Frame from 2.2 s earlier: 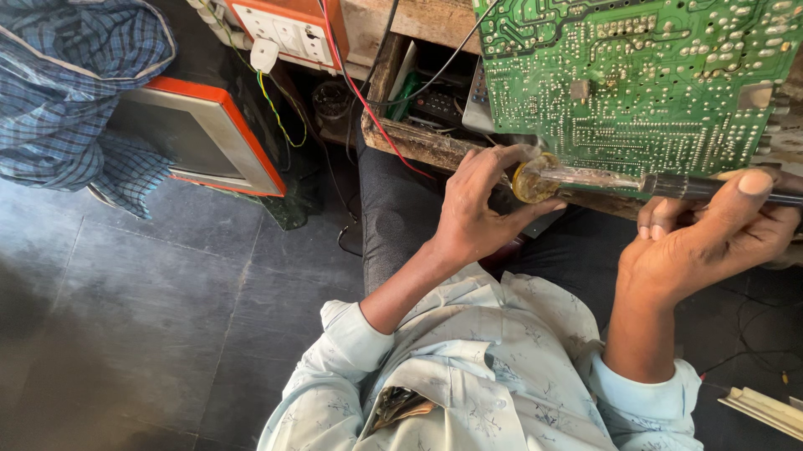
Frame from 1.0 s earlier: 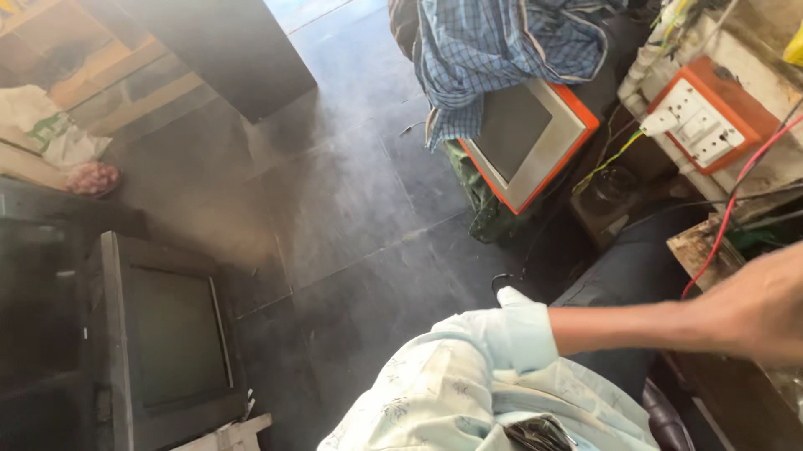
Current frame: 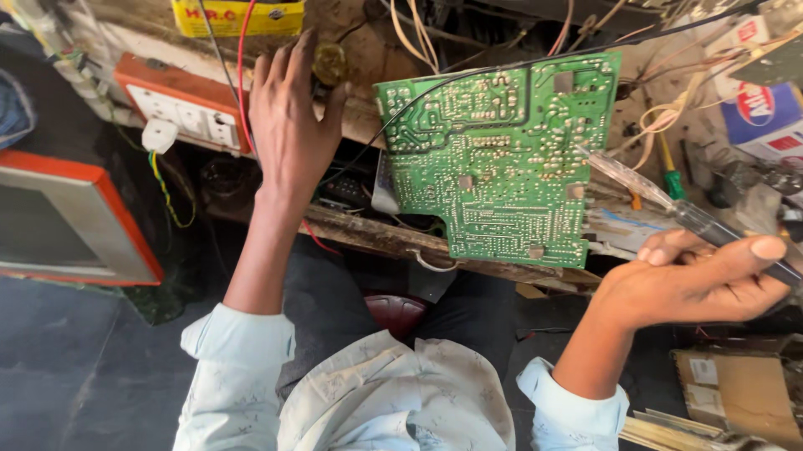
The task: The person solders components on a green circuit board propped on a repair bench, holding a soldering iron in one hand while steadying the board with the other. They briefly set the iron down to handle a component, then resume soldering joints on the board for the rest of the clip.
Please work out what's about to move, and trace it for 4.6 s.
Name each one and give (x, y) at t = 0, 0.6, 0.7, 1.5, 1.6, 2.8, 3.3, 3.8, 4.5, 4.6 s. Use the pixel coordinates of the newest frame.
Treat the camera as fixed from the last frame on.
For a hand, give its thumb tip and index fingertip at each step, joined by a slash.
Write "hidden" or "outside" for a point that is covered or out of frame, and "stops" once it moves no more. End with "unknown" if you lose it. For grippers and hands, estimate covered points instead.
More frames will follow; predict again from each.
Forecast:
soldering iron with black handle: (684, 213) (678, 191) (677, 191) (663, 194) (661, 194) (660, 199) (658, 200) (663, 195) (677, 188) (679, 189)
left hand: (339, 90)/(308, 30) (395, 186)/(375, 161) (404, 201)/(387, 176) (469, 272)/(464, 249) (476, 276)/(475, 251) (486, 263)/(494, 237) stops
right hand: (772, 249)/(733, 249) (757, 226)/(723, 232) (757, 224)/(719, 236) (713, 233)/(732, 225) (711, 234)/(733, 226) (692, 240)/(721, 226) (686, 236)/(713, 225) (701, 233)/(722, 219) (709, 221)/(736, 206) (714, 218)/(738, 204)

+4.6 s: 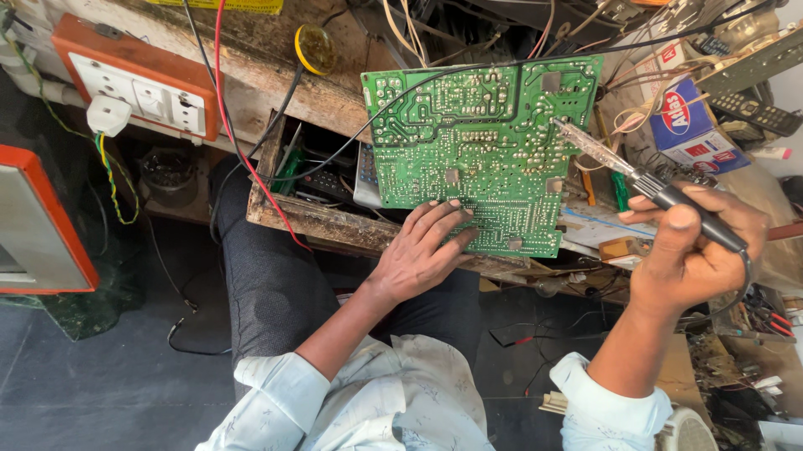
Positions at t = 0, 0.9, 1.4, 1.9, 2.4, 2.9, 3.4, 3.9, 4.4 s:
soldering iron with black handle: (650, 187) (668, 171) (671, 136) (673, 129) (628, 75) (613, 79) (653, 143) (655, 167) (650, 167)
right hand: (684, 212)/(696, 200) (708, 193)/(705, 184) (733, 153)/(710, 151) (728, 143)/(715, 143) (673, 87)/(678, 93) (667, 98)/(669, 104) (702, 170)/(689, 170) (702, 195)/(690, 184) (686, 194)/(676, 193)

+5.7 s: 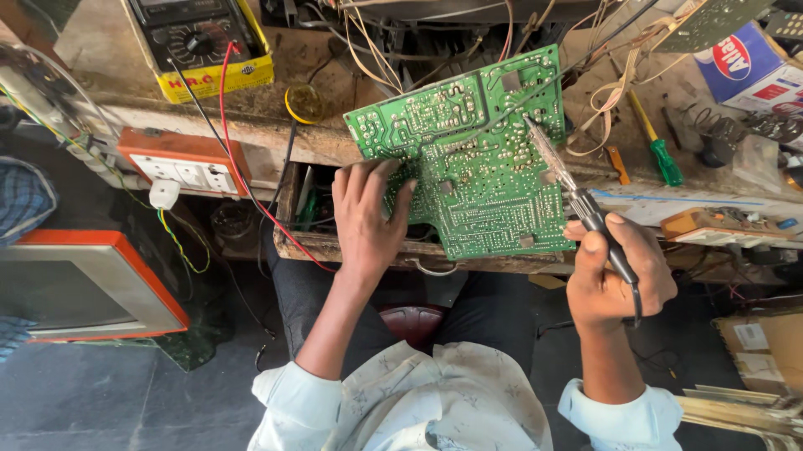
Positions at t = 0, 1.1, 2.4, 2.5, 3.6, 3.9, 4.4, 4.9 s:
left hand: (409, 185)/(395, 165) (411, 181)/(411, 175) (473, 265)/(475, 220) stops
right hand: (597, 232)/(615, 216) (581, 215)/(608, 203) (586, 213)/(608, 203) (580, 214)/(605, 204) (585, 217)/(611, 205) (595, 217)/(619, 201) stops

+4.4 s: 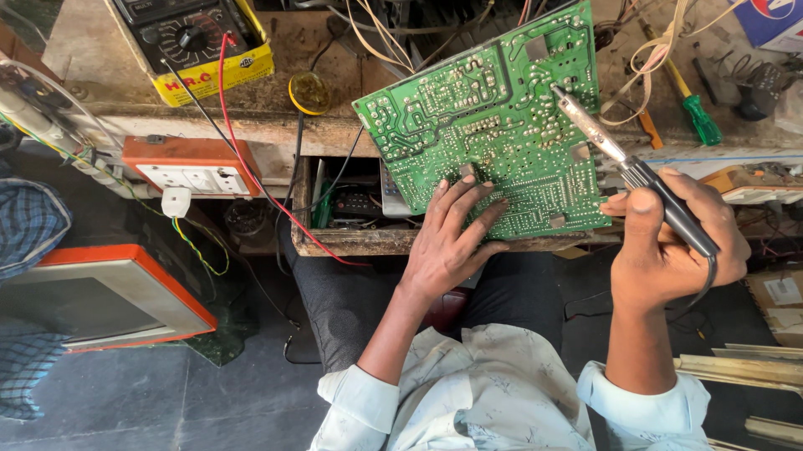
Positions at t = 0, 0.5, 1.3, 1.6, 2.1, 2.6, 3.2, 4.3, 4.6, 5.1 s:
soldering iron with black handle: (636, 173) (639, 170) (642, 168) (642, 169) (645, 171) (645, 169) (672, 116) (682, 107) (687, 99) (683, 99)
right hand: (646, 192)/(672, 174) (650, 193)/(673, 174) (654, 193)/(678, 175) (654, 195)/(679, 178) (655, 195)/(678, 177) (662, 195)/(682, 178) (713, 126)/(703, 134) (733, 114)/(702, 140) (749, 104)/(716, 135) (720, 113)/(713, 115)

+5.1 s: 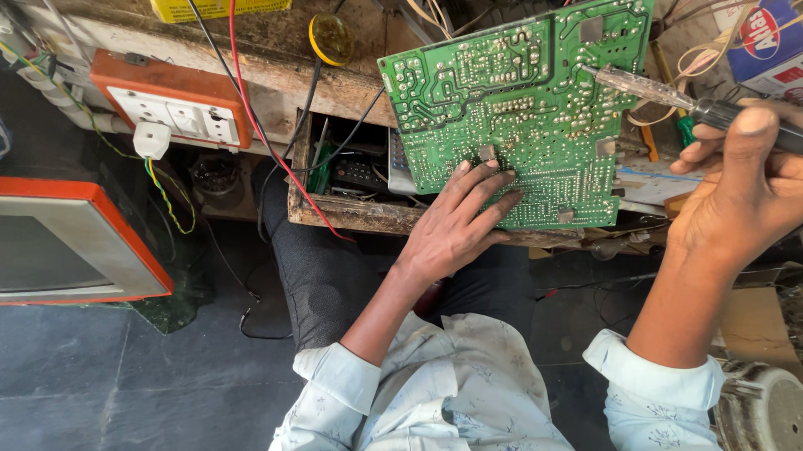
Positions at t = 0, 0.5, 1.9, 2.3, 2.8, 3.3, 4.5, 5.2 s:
soldering iron with black handle: (710, 111) (714, 105) (648, 166) (626, 175) (639, 171) (620, 175) (634, 174) (697, 211)
right hand: (747, 129)/(733, 131) (763, 110)/(736, 122) (643, 181)/(684, 166) (617, 187)/(653, 177) (627, 184)/(668, 173) (615, 188)/(648, 180) (630, 183)/(664, 177) (740, 223)/(718, 222)

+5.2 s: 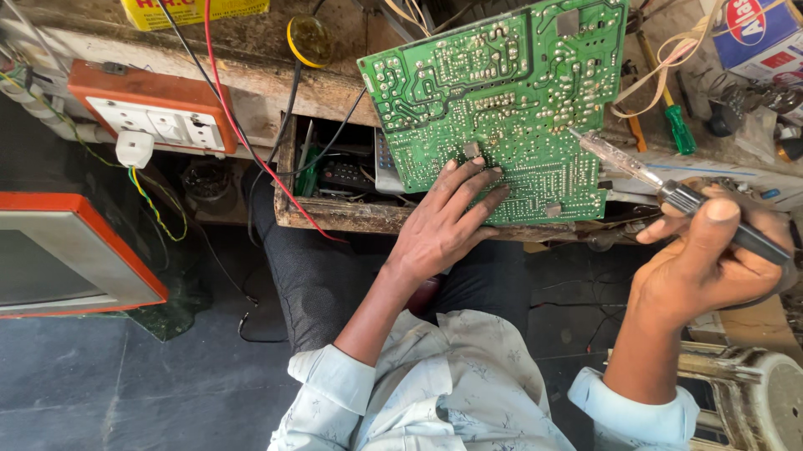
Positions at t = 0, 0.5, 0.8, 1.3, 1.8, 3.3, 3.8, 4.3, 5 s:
soldering iron with black handle: (679, 197) (649, 200) (641, 202) (620, 208) (619, 209) hidden hidden hidden (620, 208)
right hand: (721, 207)/(700, 207) (690, 211)/(665, 213) (679, 216)/(657, 215) (654, 229)/(633, 219) (656, 229)/(621, 227) unknown

